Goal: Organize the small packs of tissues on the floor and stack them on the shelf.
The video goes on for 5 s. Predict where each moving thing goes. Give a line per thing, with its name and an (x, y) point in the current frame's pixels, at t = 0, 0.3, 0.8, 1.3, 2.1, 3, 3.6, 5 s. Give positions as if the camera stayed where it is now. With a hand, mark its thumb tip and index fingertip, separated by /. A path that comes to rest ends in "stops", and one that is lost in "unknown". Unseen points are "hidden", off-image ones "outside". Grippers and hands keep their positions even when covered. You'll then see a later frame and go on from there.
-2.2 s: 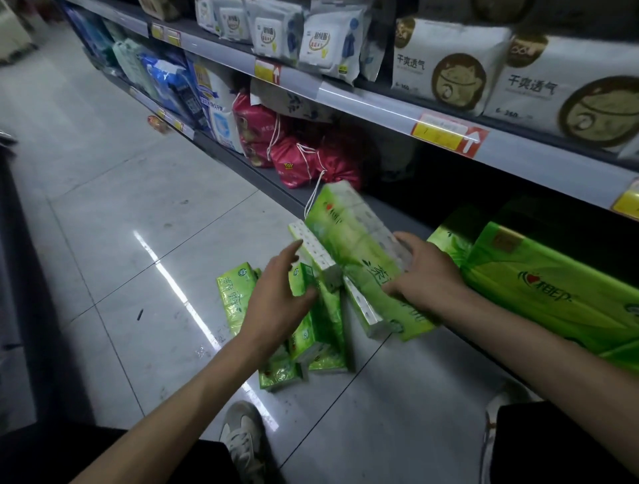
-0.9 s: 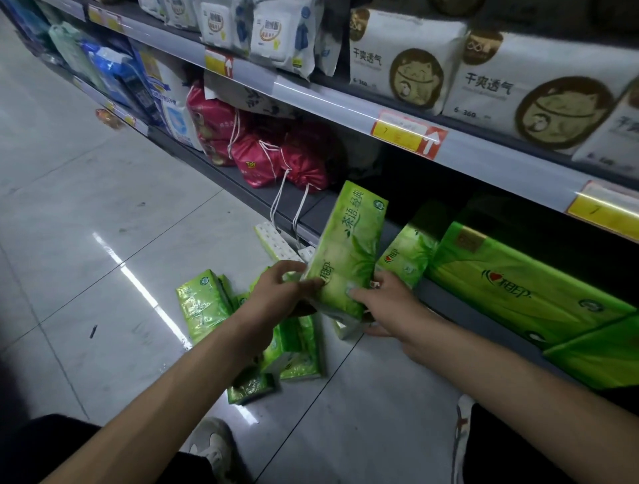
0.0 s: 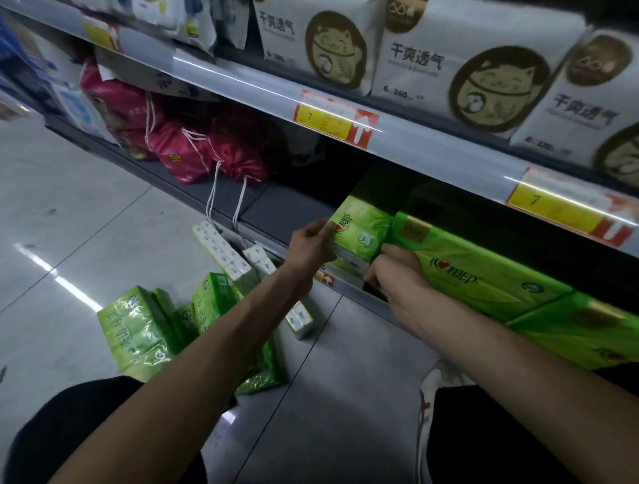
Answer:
green tissue pack: (365, 220) (369, 218) (365, 228) (363, 228) stops
left hand: (332, 226)/(339, 225) (335, 222)/(339, 225) (317, 268)/(332, 253) (317, 276)/(327, 256) (328, 284)/(332, 246) (330, 294)/(330, 253) (206, 349)/(183, 297) (239, 270)/(231, 264)
right hand: (368, 280)/(363, 265) (375, 278)/(359, 246) (372, 289)/(359, 263) (358, 300)/(352, 277) (361, 309)/(354, 271) (351, 310)/(348, 271) (274, 341)/(267, 283) (293, 313)/(289, 291)

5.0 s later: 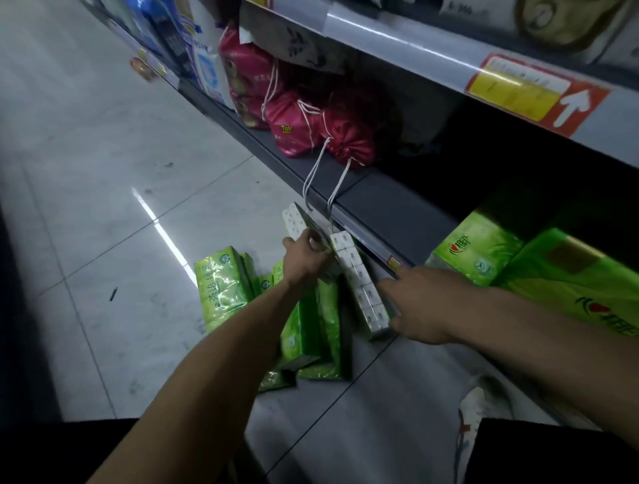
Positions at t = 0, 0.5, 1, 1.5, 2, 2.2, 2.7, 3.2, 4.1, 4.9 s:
green tissue pack: (305, 234) (266, 243) (275, 226) (326, 203) (348, 203) (332, 236) (284, 245) (280, 242) (359, 222) (432, 216)
left hand: (329, 253)/(322, 244) (231, 222)/(246, 211) (216, 287)/(243, 236) (236, 243)/(270, 270) (291, 260)/(296, 262) (265, 248)/(224, 184) (202, 215)/(218, 229) (198, 236)/(206, 222) (313, 240)/(307, 250) (407, 223)/(401, 228)
right hand: (392, 317)/(387, 290) (345, 296)/(360, 272) (279, 231)/(282, 247) (316, 251)/(315, 237) (355, 258)/(353, 247) (364, 282)/(361, 240) (378, 282)/(335, 223) (353, 253)/(413, 221) (344, 271)/(349, 272) (397, 307)/(392, 299)

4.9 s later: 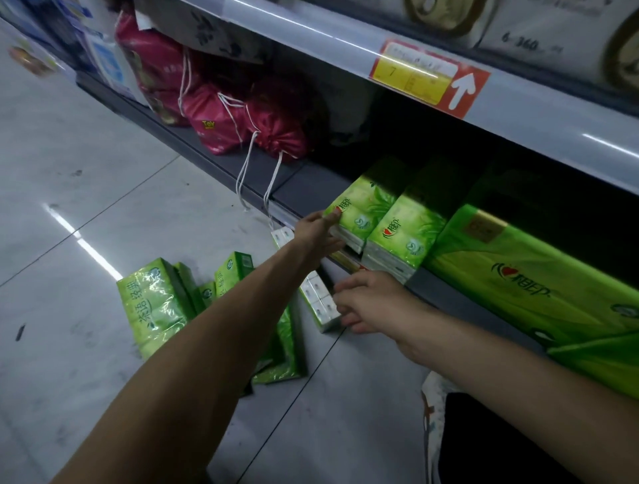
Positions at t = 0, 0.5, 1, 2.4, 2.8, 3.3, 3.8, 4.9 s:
green tissue pack: (157, 307) (157, 307) (157, 307) (157, 307) (161, 321) (160, 326) (105, 259) (262, 236)
left hand: (342, 213)/(337, 219) (339, 236)/(322, 217) (328, 271)/(339, 226) (196, 348)/(156, 316) (209, 338)/(154, 328) (194, 338)/(143, 333) (61, 239)/(120, 263) (205, 278)/(217, 256)
right hand: (337, 298)/(332, 291) (336, 302)/(331, 296) (352, 297)/(350, 290) (301, 323)/(305, 300) (298, 330)/(300, 310) (302, 326)/(301, 303) (262, 303)/(263, 289) (267, 286)/(291, 225)

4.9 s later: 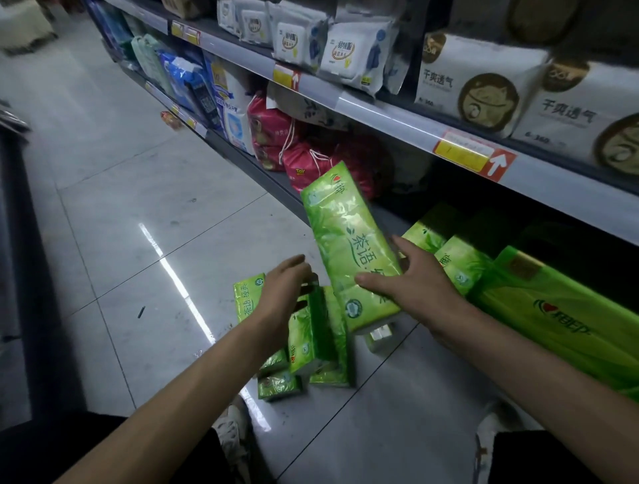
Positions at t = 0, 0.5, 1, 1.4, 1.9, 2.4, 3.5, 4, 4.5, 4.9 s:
green tissue pack: (350, 247) (358, 239) (336, 224) (320, 261) (374, 239) (385, 225) (417, 230) (420, 234) stops
left hand: (310, 271)/(317, 259) (277, 214)/(292, 238) (262, 232)/(262, 228) (262, 221)/(271, 217) (358, 280)/(353, 258) (361, 252)/(348, 252) (398, 237)/(392, 244) (391, 251)/(383, 244) (402, 270)/(386, 241) (397, 273)/(391, 245)
right hand: (355, 276)/(371, 242) (429, 243)/(403, 228) (390, 280)/(436, 192) (371, 326)/(370, 272) (369, 292)/(369, 286) (372, 254)/(371, 259) (407, 282)/(405, 265) (396, 289)/(401, 272) (398, 303)/(412, 276) (401, 305)/(411, 279)

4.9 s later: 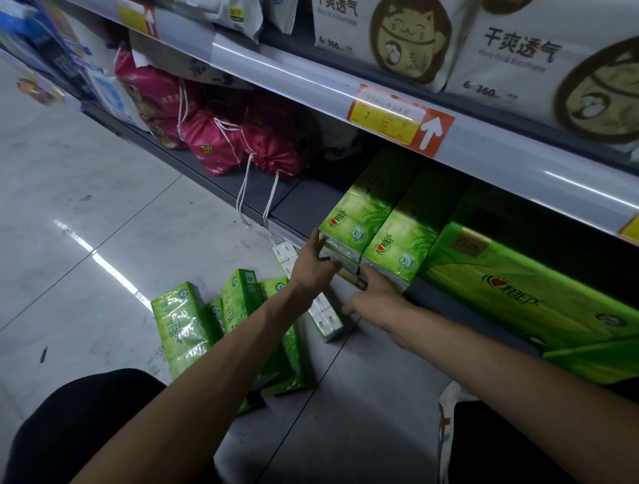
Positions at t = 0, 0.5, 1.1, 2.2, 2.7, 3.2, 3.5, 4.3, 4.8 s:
green tissue pack: (243, 302) (243, 302) (243, 302) (243, 302) (243, 302) (243, 302) (242, 338) (192, 368) (265, 380)
left hand: (336, 267)/(326, 232) (327, 268)/(305, 230) (335, 271)/(331, 249) (344, 307)/(338, 252) (267, 359)/(245, 320) (271, 370)/(237, 354) (291, 372)/(244, 348) (180, 359)/(190, 344) (253, 373)/(275, 355)
right hand: (343, 308)/(353, 269) (401, 308)/(414, 313) (392, 304)/(397, 287) (408, 336)/(397, 263) (338, 388)/(330, 345) (332, 387)/(323, 365) (340, 380)/(329, 357) (337, 371)/(342, 348) (285, 346)/(292, 364)

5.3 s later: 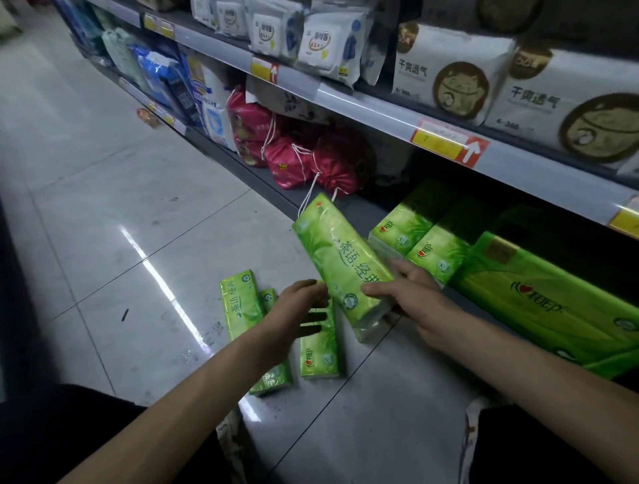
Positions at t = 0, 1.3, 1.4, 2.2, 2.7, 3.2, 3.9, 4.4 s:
green tissue pack: (344, 263) (389, 283) (387, 282) (455, 244) (477, 226) (464, 234) stops
left hand: (332, 293)/(331, 291) (329, 315)/(338, 301) (335, 303)/(340, 303) (423, 243)/(412, 264) (437, 215)/(431, 237) (417, 240)/(415, 234) (401, 255)/(405, 242) (409, 261)/(408, 232)
right hand: (363, 288)/(372, 269) (467, 221)/(472, 219) (458, 236)/(468, 236) (421, 283)/(452, 252) (454, 242)/(478, 244) (463, 279)/(462, 253) (457, 289)/(451, 278) (452, 286)/(457, 261)

